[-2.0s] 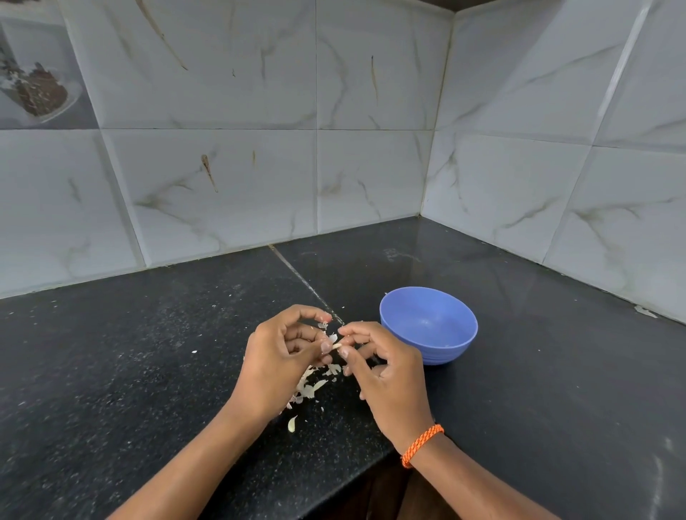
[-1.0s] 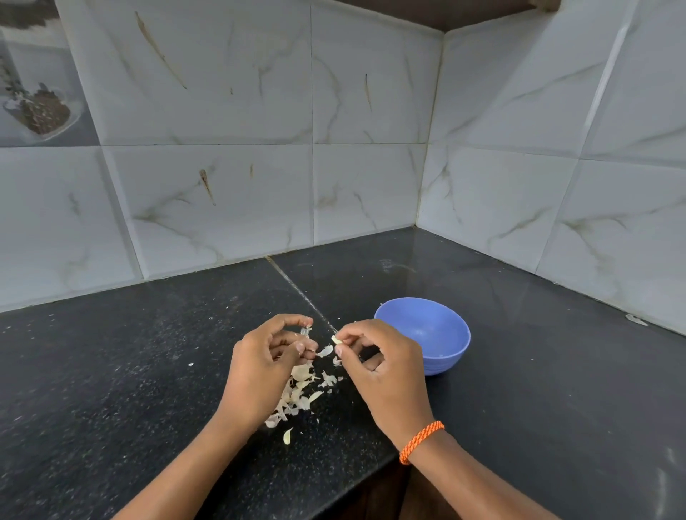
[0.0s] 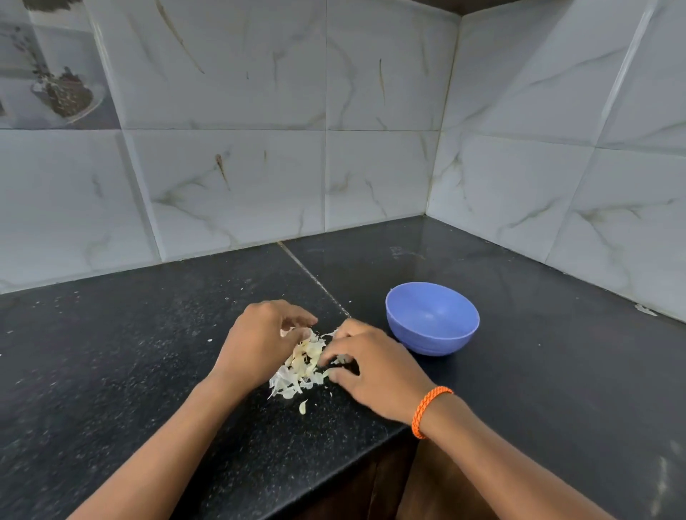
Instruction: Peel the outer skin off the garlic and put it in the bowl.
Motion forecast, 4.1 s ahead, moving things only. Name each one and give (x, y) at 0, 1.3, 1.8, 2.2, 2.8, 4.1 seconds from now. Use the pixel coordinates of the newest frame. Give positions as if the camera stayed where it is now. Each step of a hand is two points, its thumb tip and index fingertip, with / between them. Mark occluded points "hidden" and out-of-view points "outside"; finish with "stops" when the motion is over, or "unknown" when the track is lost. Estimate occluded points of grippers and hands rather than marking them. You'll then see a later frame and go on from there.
small garlic clove: (302, 407) (348, 339) (347, 343) (345, 347) (344, 343) (347, 338)
left hand: (307, 327)/(316, 323) (305, 323)/(329, 308) (319, 328)/(332, 326) (352, 352)/(345, 345) (339, 343)/(340, 345) (343, 337)/(344, 334)
right hand: (329, 365)/(318, 361) (354, 330)/(349, 333) (354, 344)/(344, 348) (350, 342)/(350, 337) (355, 340)/(348, 338) (354, 333)/(347, 338)

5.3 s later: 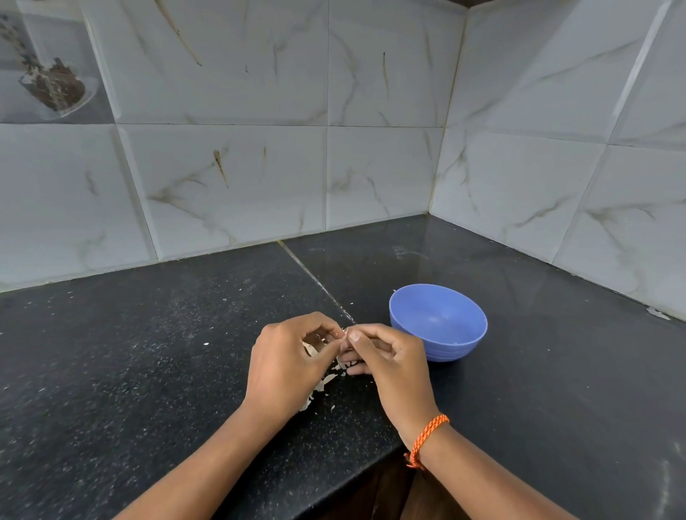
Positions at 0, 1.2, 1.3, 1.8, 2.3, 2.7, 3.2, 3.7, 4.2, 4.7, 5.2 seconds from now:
right hand: (356, 334)/(348, 332) (349, 341)/(350, 331) (351, 341)/(348, 333) (359, 336)/(351, 326) (355, 338)/(352, 330) (352, 355)/(342, 358) (361, 343)/(351, 351) (354, 340)/(345, 335) (353, 347)/(346, 333) (348, 347)/(342, 337) (354, 336)/(351, 331)

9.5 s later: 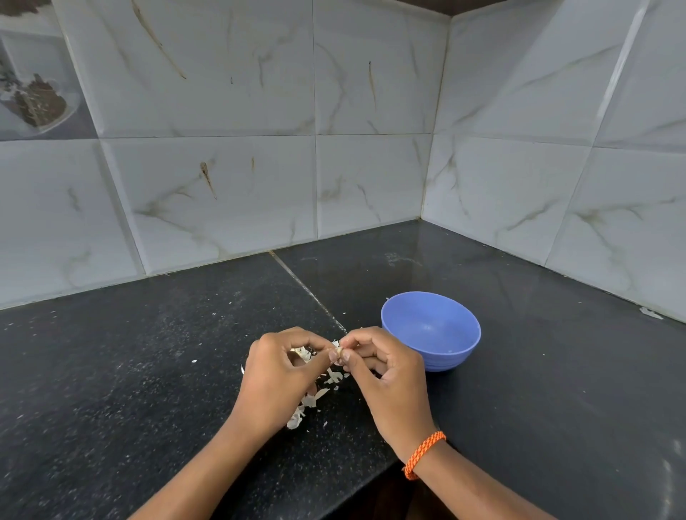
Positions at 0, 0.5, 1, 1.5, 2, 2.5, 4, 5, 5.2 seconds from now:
small garlic clove: (338, 353) (336, 348) (340, 349) (341, 347) (338, 349) (335, 348) (420, 348) stops
left hand: (334, 349)/(335, 357) (329, 347)/(332, 355) (332, 346)/(335, 352) (330, 351)/(331, 344) (342, 351)/(337, 354) (332, 349)/(335, 359) (283, 344)/(302, 338) (300, 351)/(299, 350) (295, 348)/(298, 352)
right hand: (344, 351)/(343, 344) (340, 352)/(339, 338) (352, 349)/(342, 341) (354, 346)/(344, 340) (350, 347)/(342, 343) (346, 350)/(340, 342) (333, 362)/(321, 372) (330, 346)/(323, 353) (319, 351)/(320, 359)

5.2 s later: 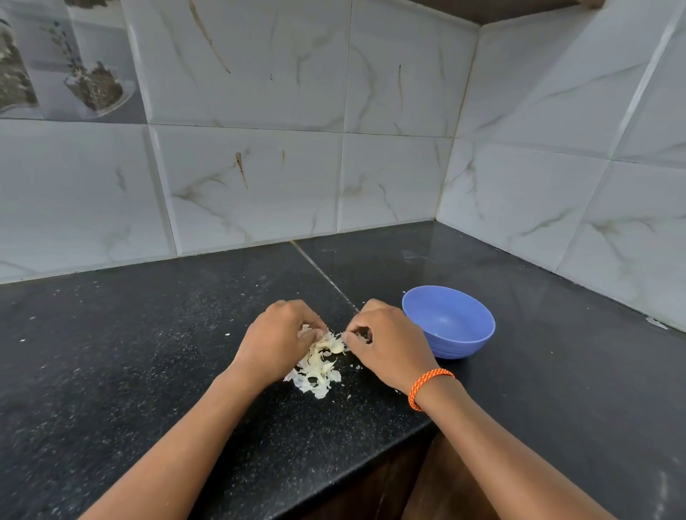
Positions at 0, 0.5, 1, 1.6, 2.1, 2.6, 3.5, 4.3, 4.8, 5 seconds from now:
left hand: (323, 328)/(325, 332) (323, 327)/(323, 330) (307, 319)/(317, 321) (322, 320)/(329, 324) (343, 335)/(343, 335) (339, 324)/(337, 332) (341, 321)/(340, 326) (347, 328)/(349, 330) (348, 321)/(351, 323) (337, 308)/(340, 324)
right hand: (346, 332)/(346, 339) (347, 325)/(342, 332) (307, 354)/(319, 359) (353, 325)/(348, 328) (336, 340)/(345, 325) (347, 348)/(348, 330) (350, 339)/(349, 319) (352, 338)/(353, 301) (358, 340)/(356, 305) (359, 339)/(357, 306)

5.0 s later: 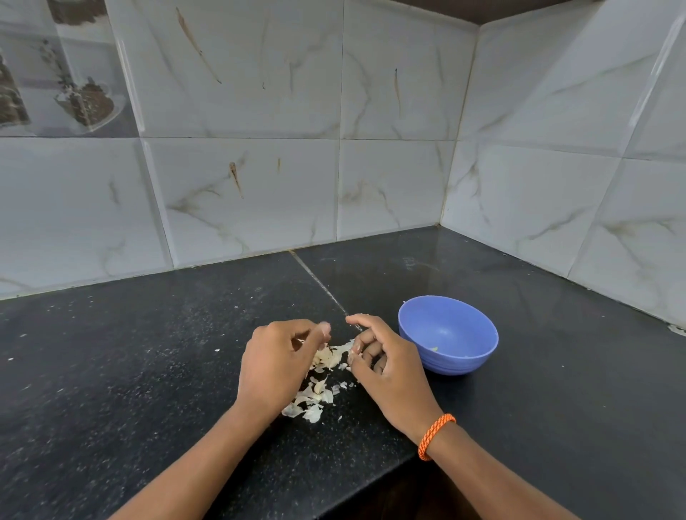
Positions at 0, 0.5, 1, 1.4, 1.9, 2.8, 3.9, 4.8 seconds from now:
left hand: (327, 323)/(330, 339) (346, 353)/(349, 339) (333, 347)/(340, 332) (339, 360)/(348, 346) (339, 349)/(339, 349) (344, 352)/(344, 351) (316, 334)/(327, 328) (342, 351)/(343, 340)
right hand: (351, 355)/(348, 319) (359, 336)/(354, 316) (345, 353)/(351, 316) (348, 349)/(346, 336) (352, 352)/(351, 350) (348, 353)/(347, 349) (353, 378)/(341, 380) (344, 346)/(366, 325)

